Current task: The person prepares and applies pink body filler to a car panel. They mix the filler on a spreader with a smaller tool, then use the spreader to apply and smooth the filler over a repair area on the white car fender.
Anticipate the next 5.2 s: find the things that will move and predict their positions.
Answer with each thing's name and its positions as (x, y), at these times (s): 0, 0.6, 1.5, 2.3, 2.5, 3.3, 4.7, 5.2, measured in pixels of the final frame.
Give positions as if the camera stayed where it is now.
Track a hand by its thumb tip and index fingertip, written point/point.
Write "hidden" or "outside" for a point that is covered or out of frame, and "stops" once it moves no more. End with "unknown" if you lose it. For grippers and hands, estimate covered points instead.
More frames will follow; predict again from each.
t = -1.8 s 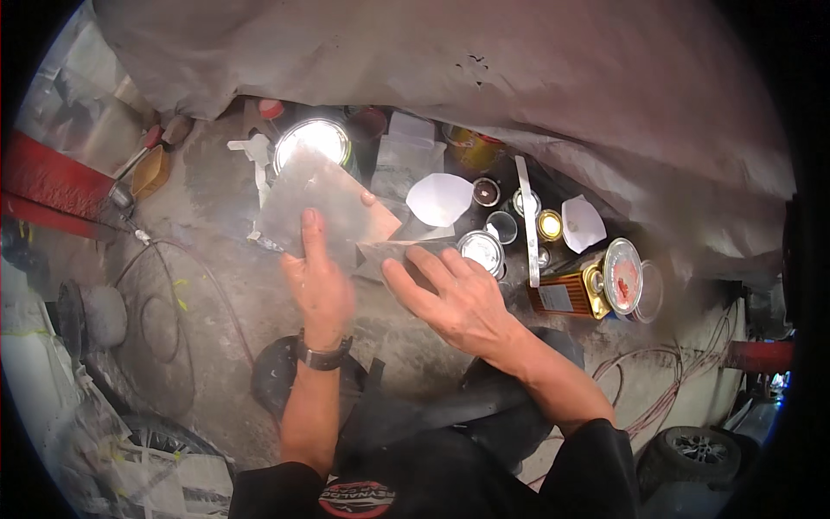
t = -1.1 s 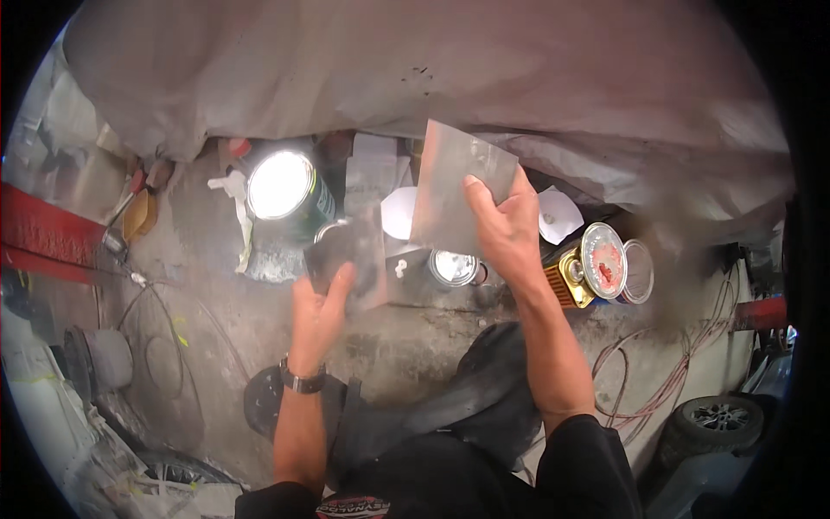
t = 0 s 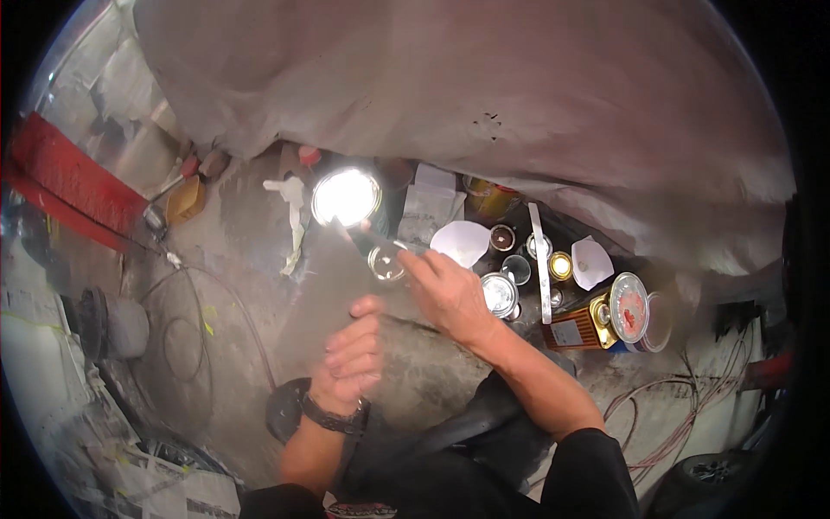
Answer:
rectangular metal filler spreader: (327, 292) (270, 280) (404, 223) (372, 249) (343, 261) (396, 264) (379, 257) (506, 319)
rectangular metal filler spreader: (386, 247) (382, 305) (464, 276) (399, 266) (387, 290) (449, 229) (435, 292) (493, 251)
left hand: (348, 310)/(347, 309) (279, 284)/(294, 271) (389, 246)/(399, 222) (339, 256)/(355, 226) (328, 258)/(347, 228) (406, 272)/(400, 247) (365, 255)/(359, 237) (488, 321)/(496, 295)
right hand: (416, 283)/(404, 255) (420, 319)/(423, 309) (464, 288)/(451, 263) (382, 263)/(381, 257) (380, 277)/(380, 267) (438, 220)/(435, 193) (446, 262)/(442, 242) (504, 223)/(467, 233)

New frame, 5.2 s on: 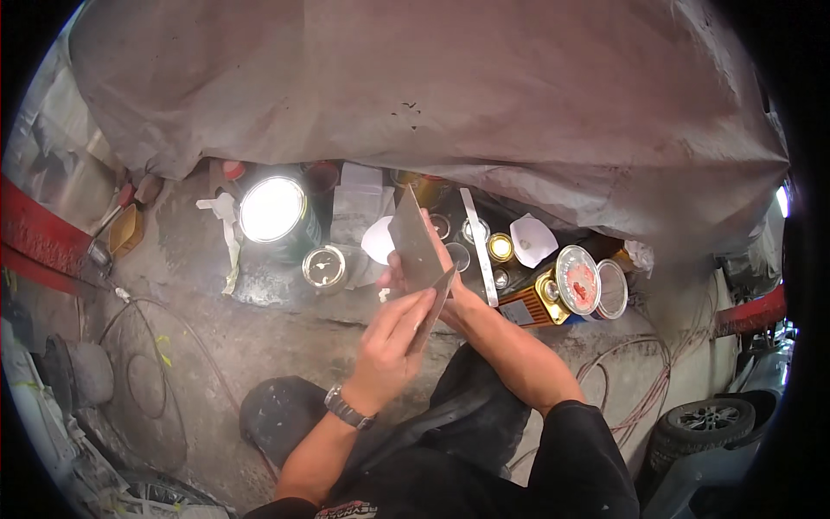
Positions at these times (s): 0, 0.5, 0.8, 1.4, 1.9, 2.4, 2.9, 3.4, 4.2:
rectangular metal filler spreader: (431, 311) (347, 270) (333, 294) (352, 274) (336, 290) (327, 279) (323, 271) (313, 278) (330, 289)
rectangular metal filler spreader: (414, 243) (407, 292) (414, 267) (361, 322) (409, 250) (421, 256) (433, 244) (377, 319) (425, 243)
left hand: (413, 316)/(416, 288) (347, 279)/(343, 267) (344, 287)/(345, 272) (352, 296)/(367, 280) (322, 277)/(316, 264) (325, 276)/(325, 269) (335, 287)/(327, 268) (311, 283)/(315, 278) (314, 284)/(338, 280)
right hand: (420, 213)/(385, 228) (383, 265)/(370, 280) (406, 237)/(404, 231) (398, 313)/(371, 295) (425, 274)/(397, 256) (428, 236)/(420, 230) (434, 225)/(426, 227) (390, 310)/(385, 298) (430, 226)/(420, 222)

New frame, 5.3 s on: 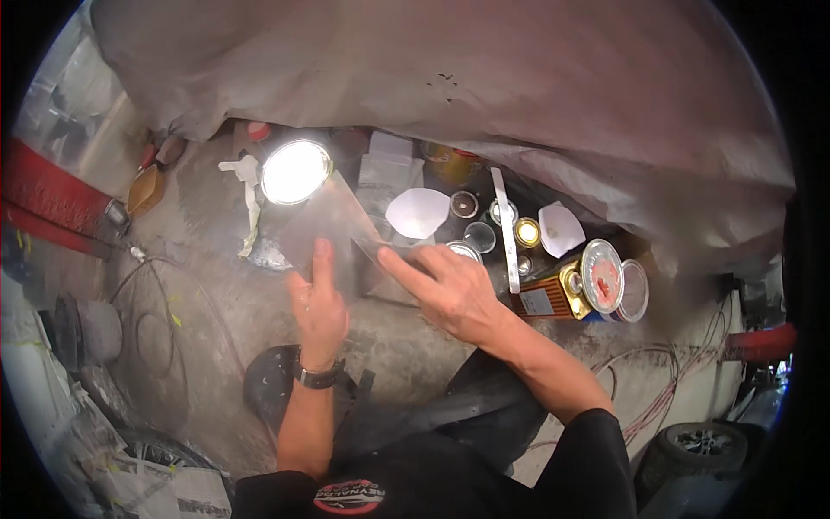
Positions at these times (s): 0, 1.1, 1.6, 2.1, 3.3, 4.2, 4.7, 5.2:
rectangular metal filler spreader: (327, 227) (394, 273) (358, 238) (376, 273) (338, 270) (311, 261) (358, 228) (330, 226)
rectangular metal filler spreader: (396, 270) (471, 258) (363, 303) (472, 214) (391, 217) (468, 261) (483, 258) (390, 301)
left hand: (322, 244)/(340, 243) (379, 284)/(406, 259) (344, 272)/(365, 255) (365, 254)/(359, 240) (349, 282)/(360, 273) (296, 240)/(316, 246) (318, 223)/(343, 208) (303, 231)/(334, 201)
right hand: (426, 283)/(388, 253) (487, 253)/(468, 245) (401, 306)/(371, 283) (471, 214)/(464, 198) (418, 249)/(412, 231) (461, 250)/(467, 248) (493, 233)/(482, 230) (397, 325)/(401, 307)

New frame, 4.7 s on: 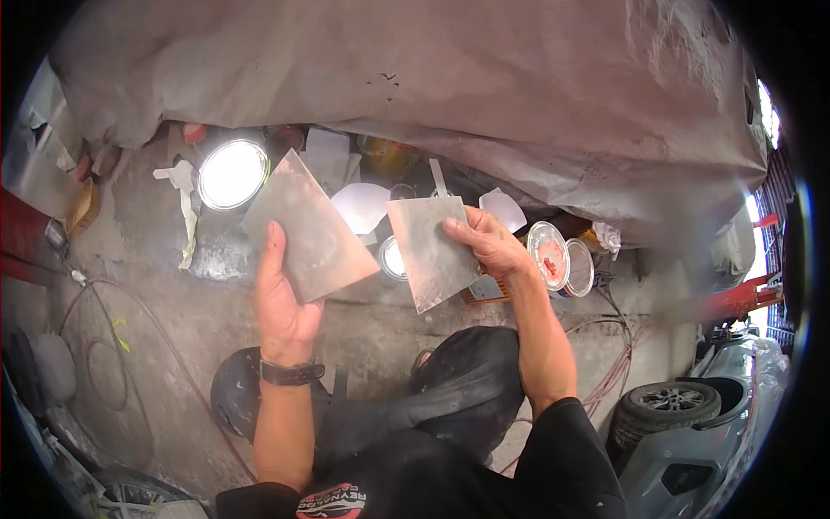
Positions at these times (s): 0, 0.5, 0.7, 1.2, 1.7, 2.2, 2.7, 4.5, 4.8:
rectangular metal filler spreader: (309, 227) (278, 228) (264, 219) (298, 219) (309, 226) (333, 227) (339, 233) (456, 250) (464, 240)
rectangular metal filler spreader: (434, 249) (347, 301) (381, 292) (466, 194) (628, 270) (579, 282) (561, 269) (638, 260) (529, 268)
left hand: (268, 224)/(292, 207) (251, 234)/(281, 201) (257, 225)/(281, 188) (278, 210)/(312, 184) (279, 219)/(312, 207) (312, 217)/(338, 212) (317, 220)/(342, 217) (434, 234)/(444, 230) (440, 223)/(458, 220)
right hand: (444, 224)/(431, 222) (357, 325)/(359, 306) (384, 302)/(379, 288) (479, 193)/(457, 203) (629, 273)/(636, 269) (584, 301)/(593, 282) (570, 267)/(567, 256) (651, 272)/(650, 254) (553, 298)/(559, 277)

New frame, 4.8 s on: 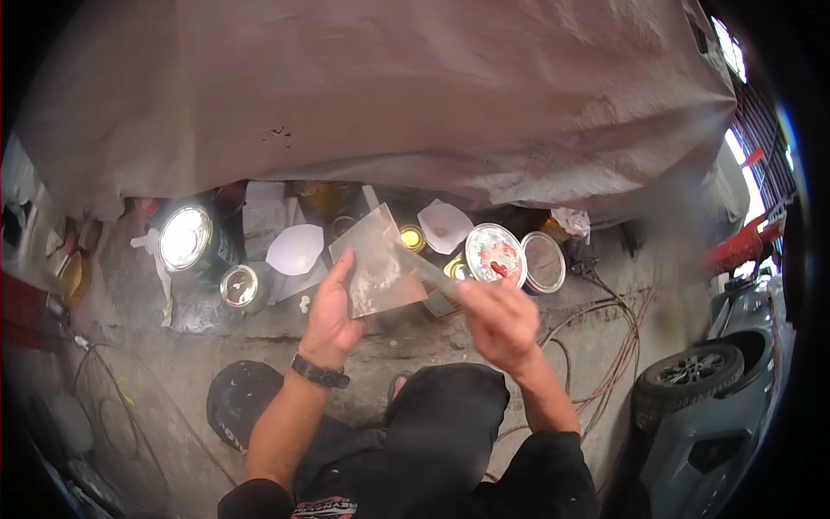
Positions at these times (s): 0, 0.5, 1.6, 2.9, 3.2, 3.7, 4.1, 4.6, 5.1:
rectangular metal filler spreader: (377, 262) (346, 242) (252, 282) (285, 256) (249, 277) (263, 280) (272, 280) (282, 277) (292, 274)
rectangular metal filler spreader: (434, 279) hidden (334, 303) hidden (575, 252) (527, 262) (528, 265) (522, 259) (551, 255)
left hand: (345, 251)/(369, 244) (333, 259)/(333, 238) (247, 267)/(274, 289) (271, 263)/(270, 238) (227, 277)/(242, 263) (248, 273)/(264, 264) (252, 273)/(266, 265) (264, 268)/(276, 259) (271, 266)/(286, 257)
right hand: (478, 304)/(467, 282) (409, 288)/(393, 243) (359, 330)/(307, 310) (587, 273)/(597, 258) (581, 265)/(583, 253) (534, 261)/(531, 255) (528, 258)/(527, 251) (523, 255)/(523, 251) (558, 252)/(558, 240)

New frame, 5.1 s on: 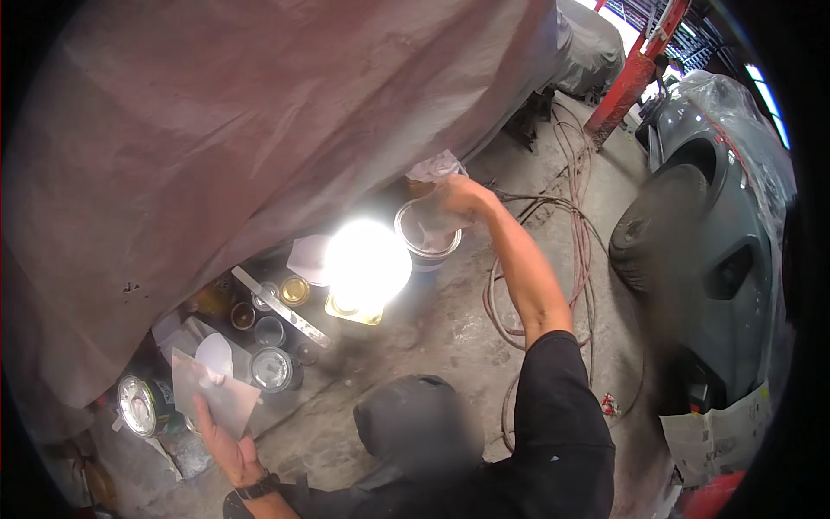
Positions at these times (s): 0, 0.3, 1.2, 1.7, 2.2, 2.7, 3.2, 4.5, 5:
rectangular metal filler spreader: (214, 393) (236, 376) (207, 389) (209, 406) (194, 419) (183, 426) (179, 420) (191, 408) (185, 407)
rectangular metal filler spreader: (438, 213) (462, 186) (261, 390) (244, 335) (223, 350) (218, 364) (217, 406) (222, 365) (217, 411)
left hand: (193, 399)/(203, 381) (217, 380)/(226, 363) (188, 398)/(199, 372) (187, 401)/(203, 395) (177, 425)/(187, 404) (164, 431)/(172, 410) (182, 430)/(189, 415) (190, 424)/(197, 410) (174, 423)/(181, 399)
right hand: (443, 206)/(438, 193) (474, 181)/(469, 169) (318, 387)/(275, 397) (268, 336)/(272, 324) (245, 367)/(221, 347) (248, 372)/(208, 375) (251, 417)/(214, 426) (256, 399)/(209, 400) (272, 422)/(201, 424)

